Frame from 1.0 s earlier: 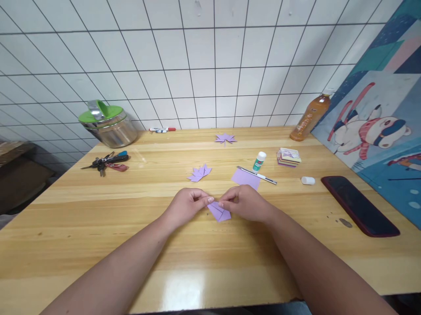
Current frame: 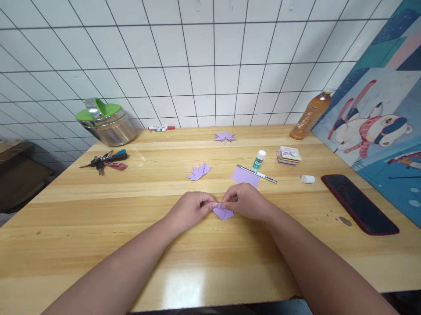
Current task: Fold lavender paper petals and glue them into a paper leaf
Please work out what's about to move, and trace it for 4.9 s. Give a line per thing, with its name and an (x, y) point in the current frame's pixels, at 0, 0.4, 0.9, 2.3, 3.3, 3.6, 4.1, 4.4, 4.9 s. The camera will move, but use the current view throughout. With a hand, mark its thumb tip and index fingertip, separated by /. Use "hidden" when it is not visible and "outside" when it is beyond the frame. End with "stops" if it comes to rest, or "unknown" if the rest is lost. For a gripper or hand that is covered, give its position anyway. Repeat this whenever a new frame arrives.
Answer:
folded lavender paper petal: (223, 212) (221, 216) (219, 204) (208, 192) (210, 186) (211, 185) (212, 187) (211, 188) (210, 191)
left hand: (217, 204)/(217, 207) (215, 204)/(210, 216) (215, 195)/(214, 195) (210, 193)/(211, 196) (214, 195)/(213, 205) (211, 194)/(210, 205) (210, 194)/(209, 207) (211, 195)/(210, 206) (212, 195)/(211, 202)
right hand: (223, 206)/(224, 207) (224, 211)/(226, 211) (221, 199)/(224, 203) (217, 203)/(210, 200) (217, 190)/(218, 191) (213, 196)/(214, 185) (212, 195)/(218, 197) (214, 192)/(218, 199) (214, 190)/(215, 199)

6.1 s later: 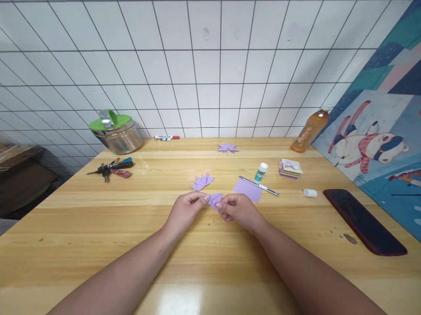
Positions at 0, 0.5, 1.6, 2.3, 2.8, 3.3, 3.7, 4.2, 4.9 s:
folded lavender paper petal: (214, 201) (215, 200) (212, 203) (216, 202) (219, 203) (215, 204) (211, 204) (214, 207) (216, 211)
left hand: (211, 197)/(213, 201) (214, 199)/(211, 201) (213, 205)/(213, 209) (218, 211)/(216, 218) (219, 210)/(224, 206) (212, 205)/(215, 207) (212, 208)/(214, 208) (211, 205)/(214, 200) (211, 197)/(214, 198)
right hand: (216, 205)/(220, 211) (218, 201)/(219, 207) (217, 210)/(213, 193) (219, 204)/(220, 202) (221, 210)/(222, 205) (222, 205)/(218, 194) (216, 205)/(215, 206) (219, 204)/(221, 203) (221, 204)/(218, 205)

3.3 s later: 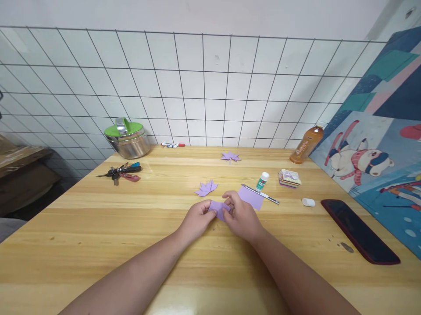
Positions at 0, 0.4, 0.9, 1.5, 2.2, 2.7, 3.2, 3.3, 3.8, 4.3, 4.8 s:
folded lavender paper petal: (219, 209) (216, 209) (219, 212) (220, 216) (215, 224) (216, 209) (222, 201) (222, 201) (224, 208) (222, 206) (222, 210)
left hand: (217, 210)/(219, 212) (217, 213)/(218, 213) (216, 210)/(218, 206) (216, 202)/(218, 203) (219, 205)/(217, 204) (216, 200)/(217, 205) (222, 207)/(221, 215) (222, 208)/(221, 216) (225, 217)/(224, 220) (225, 214)/(223, 219) (223, 219)/(223, 221)
right hand: (226, 210)/(223, 200) (220, 210)/(219, 211) (223, 209)/(225, 208) (226, 210)/(222, 210) (230, 221)/(214, 223) (221, 211)/(221, 211) (222, 207)/(223, 207) (222, 208)/(222, 206) (225, 204)/(226, 208) (224, 210)/(220, 204) (226, 206)/(225, 209)

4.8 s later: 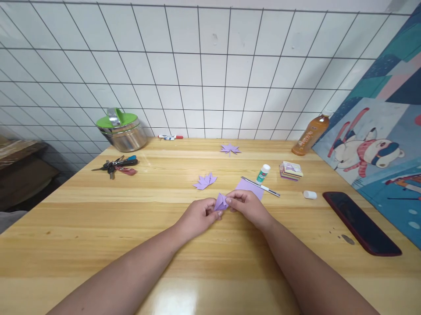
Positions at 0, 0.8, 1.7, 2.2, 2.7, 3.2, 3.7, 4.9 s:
folded lavender paper petal: (221, 203) (221, 202) (221, 201) (222, 200) (224, 202) (222, 205) (222, 213) (220, 213)
left hand: (222, 213)/(222, 215) (220, 207)/(221, 210) (219, 203)/(220, 208) (220, 207)/(219, 215) (221, 206)/(221, 218) (224, 209)/(221, 212) (222, 207)/(221, 208) (220, 201)/(220, 213)
right hand: (225, 200)/(224, 202) (225, 201)/(225, 204) (224, 210)/(220, 202) (224, 200)/(227, 202) (226, 195)/(228, 199) (223, 199)/(224, 201) (220, 208)/(224, 209) (229, 208)/(219, 210)

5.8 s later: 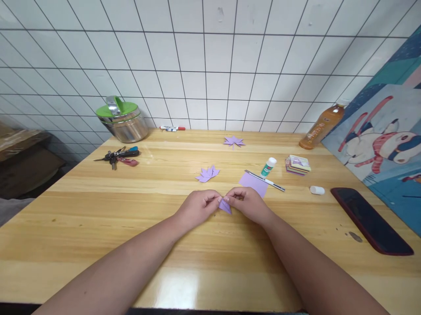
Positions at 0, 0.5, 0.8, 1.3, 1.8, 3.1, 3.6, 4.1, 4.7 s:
folded lavender paper petal: (225, 206) (227, 210) (224, 203) (220, 196) (221, 190) (222, 188) (224, 187) stops
left hand: (219, 200)/(219, 209) (222, 205)/(224, 210) (219, 200)/(219, 206) (220, 193)/(220, 198) (218, 191)/(218, 194) (224, 195)/(221, 203) (226, 197)/(222, 201) (218, 190)/(221, 194) (221, 192)/(222, 196)
right hand: (224, 199)/(225, 203) (226, 201)/(226, 207) (226, 197)/(225, 201) (231, 200)/(220, 192) (226, 200)/(219, 199) (224, 193)/(225, 196) (224, 193)/(226, 195) (225, 191)/(226, 194) (224, 192)/(234, 171)

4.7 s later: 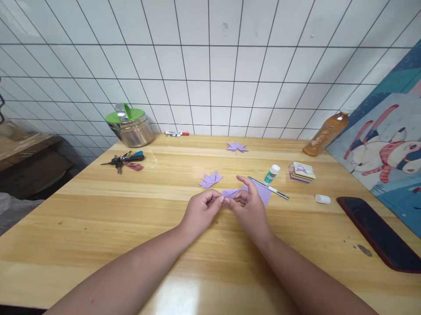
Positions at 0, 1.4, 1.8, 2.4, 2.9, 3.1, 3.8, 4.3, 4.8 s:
folded lavender paper petal: (230, 194) (211, 180) (219, 184) (230, 196) (226, 191) (227, 192) (224, 195) (223, 198) (221, 192)
lavender paper leaf: (237, 147) (232, 171) (270, 191) outside hidden hidden hidden hidden hidden
left hand: (224, 198)/(225, 203) (210, 184)/(210, 189) (214, 190)/(215, 195) (224, 200)/(222, 205) (219, 195)/(218, 200) (221, 197)/(220, 201) (222, 197)/(221, 202) (221, 197)/(221, 202) (224, 196)/(225, 195)
right hand: (227, 199)/(237, 177) (245, 179)/(247, 183) unknown

